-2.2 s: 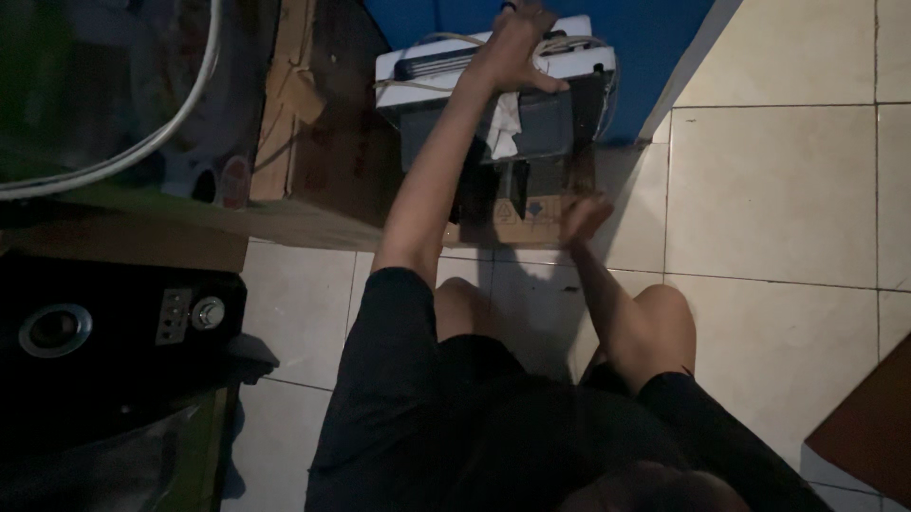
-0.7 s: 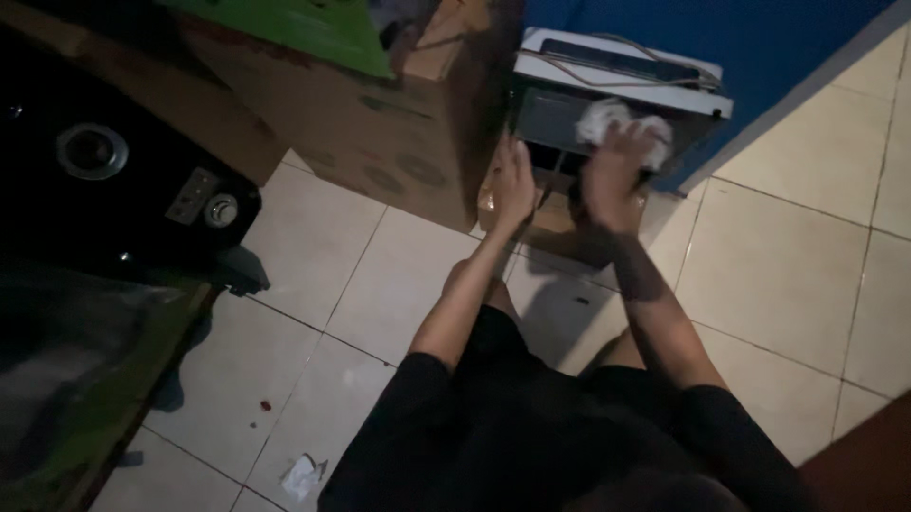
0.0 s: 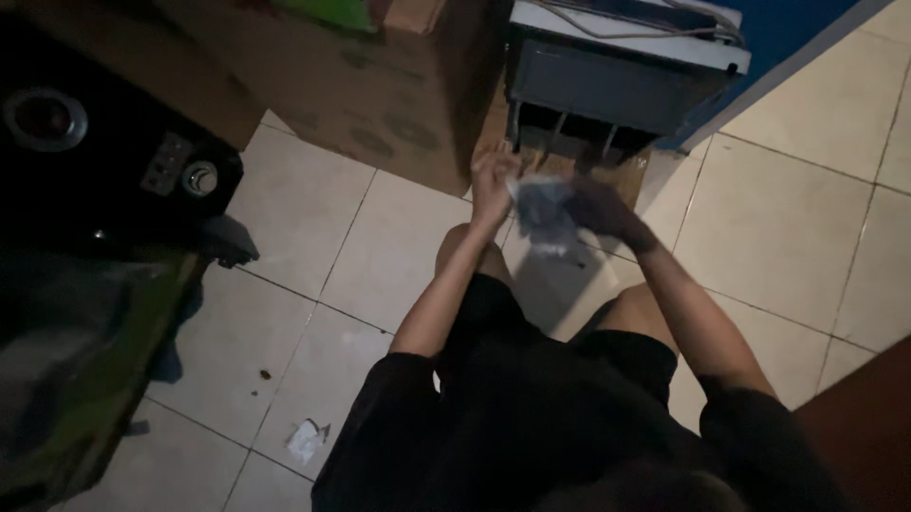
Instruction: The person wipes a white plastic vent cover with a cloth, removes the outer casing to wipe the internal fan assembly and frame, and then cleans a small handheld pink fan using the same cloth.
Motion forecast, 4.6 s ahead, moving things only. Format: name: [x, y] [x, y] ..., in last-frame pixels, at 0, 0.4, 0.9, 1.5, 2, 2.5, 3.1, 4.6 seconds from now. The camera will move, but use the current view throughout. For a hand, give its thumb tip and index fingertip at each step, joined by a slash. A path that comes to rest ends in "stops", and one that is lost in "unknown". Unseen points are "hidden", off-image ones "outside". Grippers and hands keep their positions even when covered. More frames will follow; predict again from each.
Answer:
white cleaning cloth: [542, 210] [603, 172] [594, 248] [569, 238] [597, 238] [619, 234] [727, 131] hidden
left hand: [506, 157]/[507, 155] [525, 200]/[526, 189] [581, 266]/[586, 245] [569, 269]/[563, 226] [558, 233]/[569, 208] [577, 218]/[574, 206] [734, 142]/[760, 83] unknown
right hand: [580, 190]/[572, 168] [589, 177]/[596, 164] [613, 242]/[608, 238] [567, 240]/[573, 221] [628, 238]/[639, 248] [678, 227]/[690, 229] [760, 124]/[751, 110] unknown

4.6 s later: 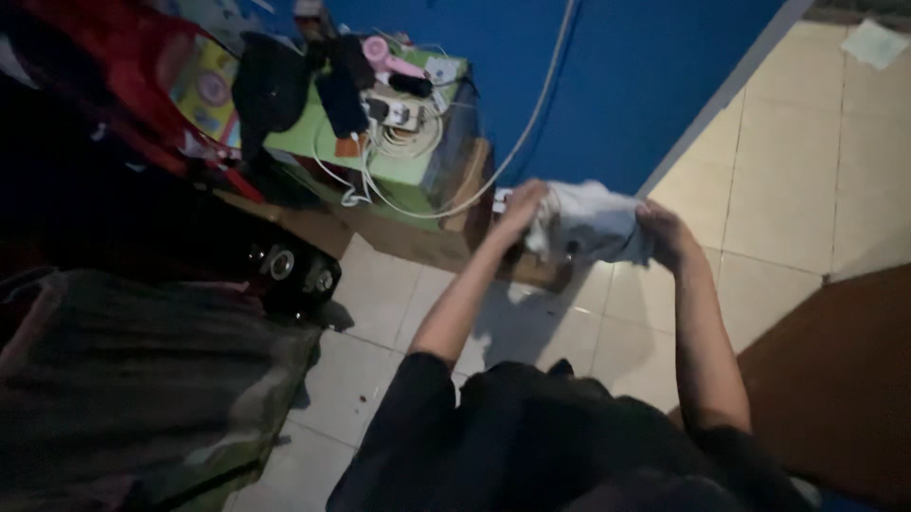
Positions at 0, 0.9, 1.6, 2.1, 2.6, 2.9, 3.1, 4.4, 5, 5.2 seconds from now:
white cleaning cloth: [591, 225] [557, 142] [470, 140] [473, 155] [471, 145] [478, 149] [490, 146] outside outside outside
pink handheld fan: [387, 58] [387, 58] [387, 58] [383, 48] [388, 36] outside outside [862, 162] outside outside
left hand: [551, 190]/[551, 193] [535, 101]/[560, 100] [417, 26]/[413, 28] [403, 44]/[397, 44] [405, 27]/[397, 39] outside/[383, 4] outside [851, 140]/[850, 184] outside outside
right hand: [639, 209]/[626, 212] [556, 134]/[584, 91] [501, 117]/[505, 115] [464, 153]/[478, 144] [476, 131]/[480, 122] [493, 131]/[494, 129] [519, 121]/[510, 123] outside outside outside

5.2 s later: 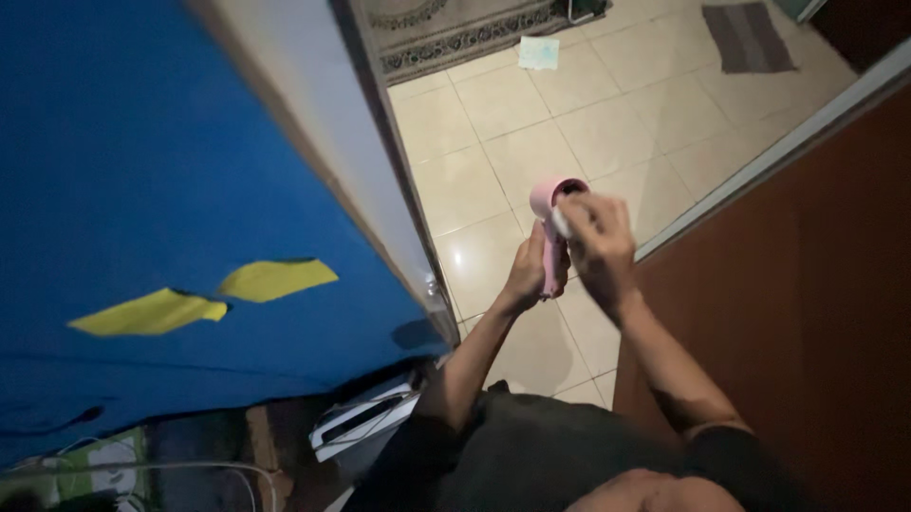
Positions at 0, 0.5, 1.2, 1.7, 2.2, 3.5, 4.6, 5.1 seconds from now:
white cleaning cloth: [562, 222] [607, 124] [538, 15] outside outside outside outside outside
pink handheld fan: [549, 218] [577, 125] [513, 40] outside outside outside outside outside
left hand: [535, 222]/[565, 251] [554, 135]/[583, 158] [492, 61]/[528, 73] [437, 14]/[473, 21] outside outside outside outside
right hand: [579, 233]/[563, 202] [609, 114]/[602, 86] [539, 13]/outside outside outside outside outside outside

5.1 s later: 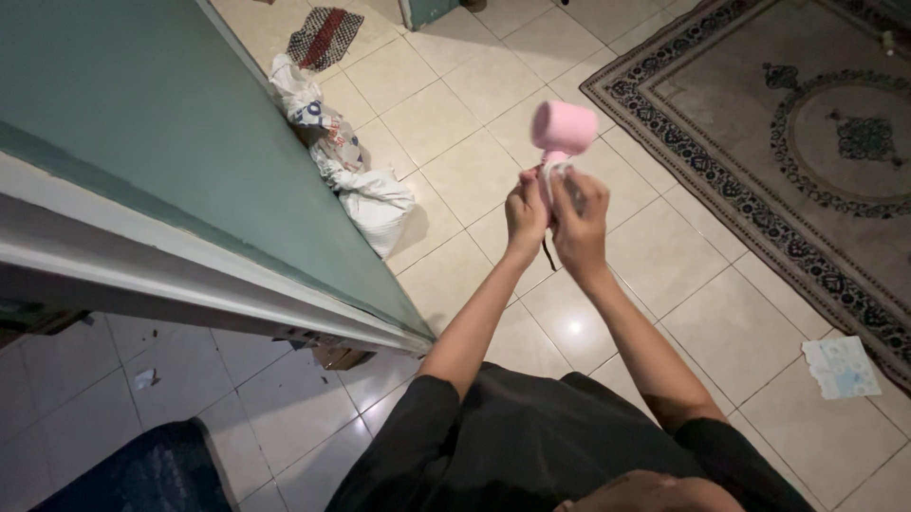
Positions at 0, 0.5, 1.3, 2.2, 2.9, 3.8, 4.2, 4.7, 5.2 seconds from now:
white cleaning cloth: [552, 179] [555, 194] [550, 212] [564, 200] [549, 240] [548, 207] [570, 254] [512, 260] [469, 319]
pink handheld fan: [561, 139] [559, 138] [535, 182] [531, 184] [535, 191] [538, 185] [532, 198] [514, 173] [426, 254]
left hand: [529, 171]/[548, 168] [510, 171]/[551, 158] [508, 175]/[551, 143] [494, 160]/[540, 151] [505, 152]/[549, 156] [515, 149]/[555, 149] [523, 156]/[541, 148] [488, 159]/[494, 139] [405, 276]/[397, 211]
right hand: [551, 205]/[549, 177] [543, 205]/[552, 181] [539, 206]/[555, 185] [572, 166]/[584, 169] [544, 204]/[535, 181] [540, 210]/[531, 182] [548, 163]/[536, 139] [517, 222]/[525, 186] [461, 267]/[426, 275]

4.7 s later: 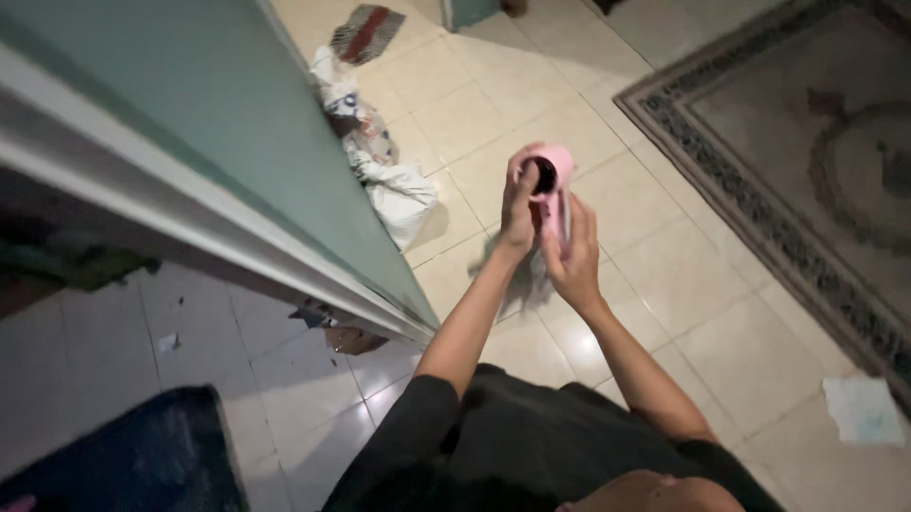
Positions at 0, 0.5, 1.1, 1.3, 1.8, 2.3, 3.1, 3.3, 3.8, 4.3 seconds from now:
white cleaning cloth: [538, 270] [487, 324] [241, 365] [194, 366] [123, 244] [201, 105] [248, 86] [209, 28] [124, 170] [296, 311]
pink handheld fan: [551, 185] [454, 253] [176, 298] [108, 274] [63, 148] outside [219, 5] [178, 10] stops
left hand: [527, 168]/[536, 150] [432, 270]/[432, 207] [156, 315]/[183, 290] [85, 283]/[108, 268] [68, 177]/[89, 177] [155, 142]/[178, 131] [157, 128]/[182, 130] [158, 134]/[184, 137] [205, 199]/[236, 195] [317, 333]/[363, 344]
right hand: [548, 233]/[561, 198] [486, 270]/[452, 274] [199, 321]/[207, 317] [153, 309]/[166, 311] [93, 190]/[99, 189] [180, 32]/[201, 27] [242, 37]/[244, 8] [205, 35]/[210, 3] [47, 138]/[58, 107] [242, 340]/[248, 294]

